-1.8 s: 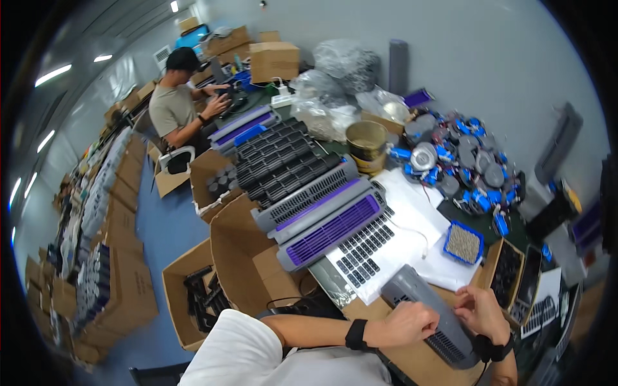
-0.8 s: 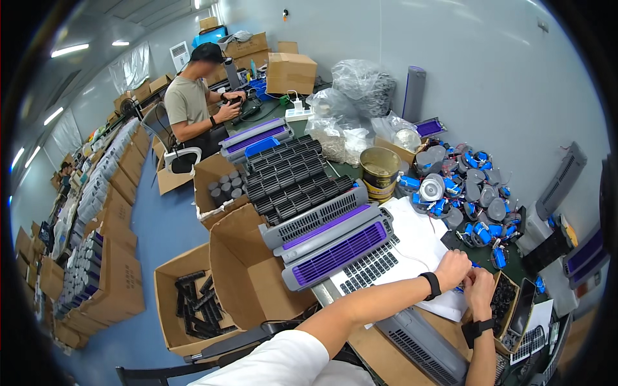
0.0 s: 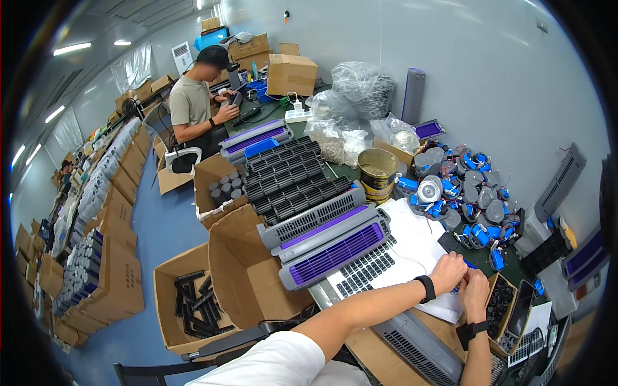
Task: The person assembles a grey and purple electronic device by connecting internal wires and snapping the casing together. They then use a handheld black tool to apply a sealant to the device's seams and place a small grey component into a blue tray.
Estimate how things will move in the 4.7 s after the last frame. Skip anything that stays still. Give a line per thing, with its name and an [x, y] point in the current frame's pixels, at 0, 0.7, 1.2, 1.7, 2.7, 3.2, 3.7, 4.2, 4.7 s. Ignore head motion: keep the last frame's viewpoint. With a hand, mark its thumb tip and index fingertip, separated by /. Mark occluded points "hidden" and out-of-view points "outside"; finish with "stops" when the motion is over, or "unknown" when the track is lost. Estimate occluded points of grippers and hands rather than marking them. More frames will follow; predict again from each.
left hand: [455, 275]/[454, 272] [454, 272]/[454, 271] [456, 268]/[455, 267] [461, 258]/[464, 257] [468, 354]/[462, 353] [461, 357]/[459, 354] [451, 368]/[457, 358] [417, 377]/[464, 358] [434, 369]/[464, 358]
right hand: [464, 279]/[466, 277] [477, 268]/[478, 270] [528, 304]/[527, 301] outside outside outside outside outside unknown

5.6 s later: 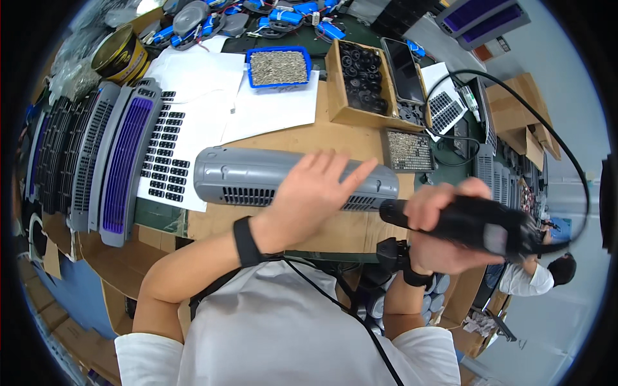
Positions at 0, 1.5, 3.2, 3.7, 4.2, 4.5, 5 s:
grey and purple tower fan body: [295, 180] [276, 174] [282, 192] [283, 197] stops
black corded electric screwdriver: [464, 223] [340, 212] [461, 183] [434, 144] [434, 161] [452, 152] [340, 76]
left hand: [327, 195]/[361, 157] [224, 198]/[247, 144] [206, 217]/[224, 167] [278, 223]/[304, 169] [277, 223]/[301, 173] [260, 223]/[284, 156] [240, 220]/[256, 163]
right hand: [506, 267]/[461, 183] [459, 281]/[345, 143] [520, 234]/[468, 120] [489, 164]/[419, 122] [487, 180]/[407, 142] [518, 186]/[435, 107] [434, 85]/[321, 62]

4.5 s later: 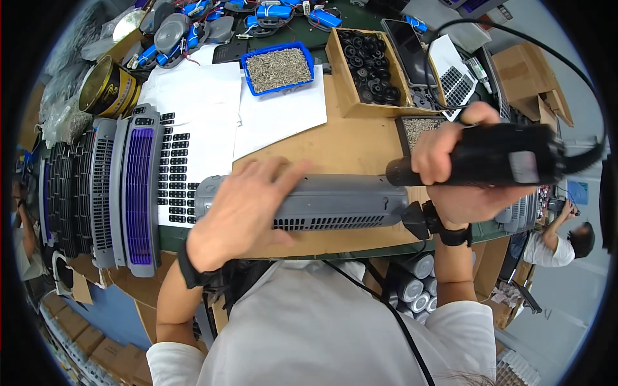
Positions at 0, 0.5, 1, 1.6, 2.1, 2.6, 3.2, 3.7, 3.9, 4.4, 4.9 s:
grey and purple tower fan body: [304, 202] [295, 202] [309, 200] [279, 202] [276, 205] [278, 208] [310, 203] [305, 200] [304, 202] [304, 197] [331, 189]
black corded electric screwdriver: [478, 156] [341, 90] [343, 161] [238, 89] [130, 110] [145, 164] [108, 174] [501, 104] [486, 137] [476, 169] [476, 169]
left hand: [287, 234]/[301, 164] [266, 233]/[273, 174] [280, 208]/[283, 182] [252, 230]/[232, 165] [254, 231]/[229, 165] [252, 231]/[234, 173] [246, 230]/[224, 183] [246, 235]/[219, 159] [242, 233]/[216, 160] [238, 227]/[223, 171] [217, 161]/[250, 183]
right hand: [543, 190]/[457, 107] [462, 96]/[326, 68] [416, 158]/[346, 138] [457, 68]/[270, 28] [253, 36]/[181, 77] [171, 185]/[185, 159] [167, 172]/[153, 160] [510, 93]/[497, 88] [478, 149]/[495, 141] [391, 219]/[403, 156] [428, 182]/[415, 162]

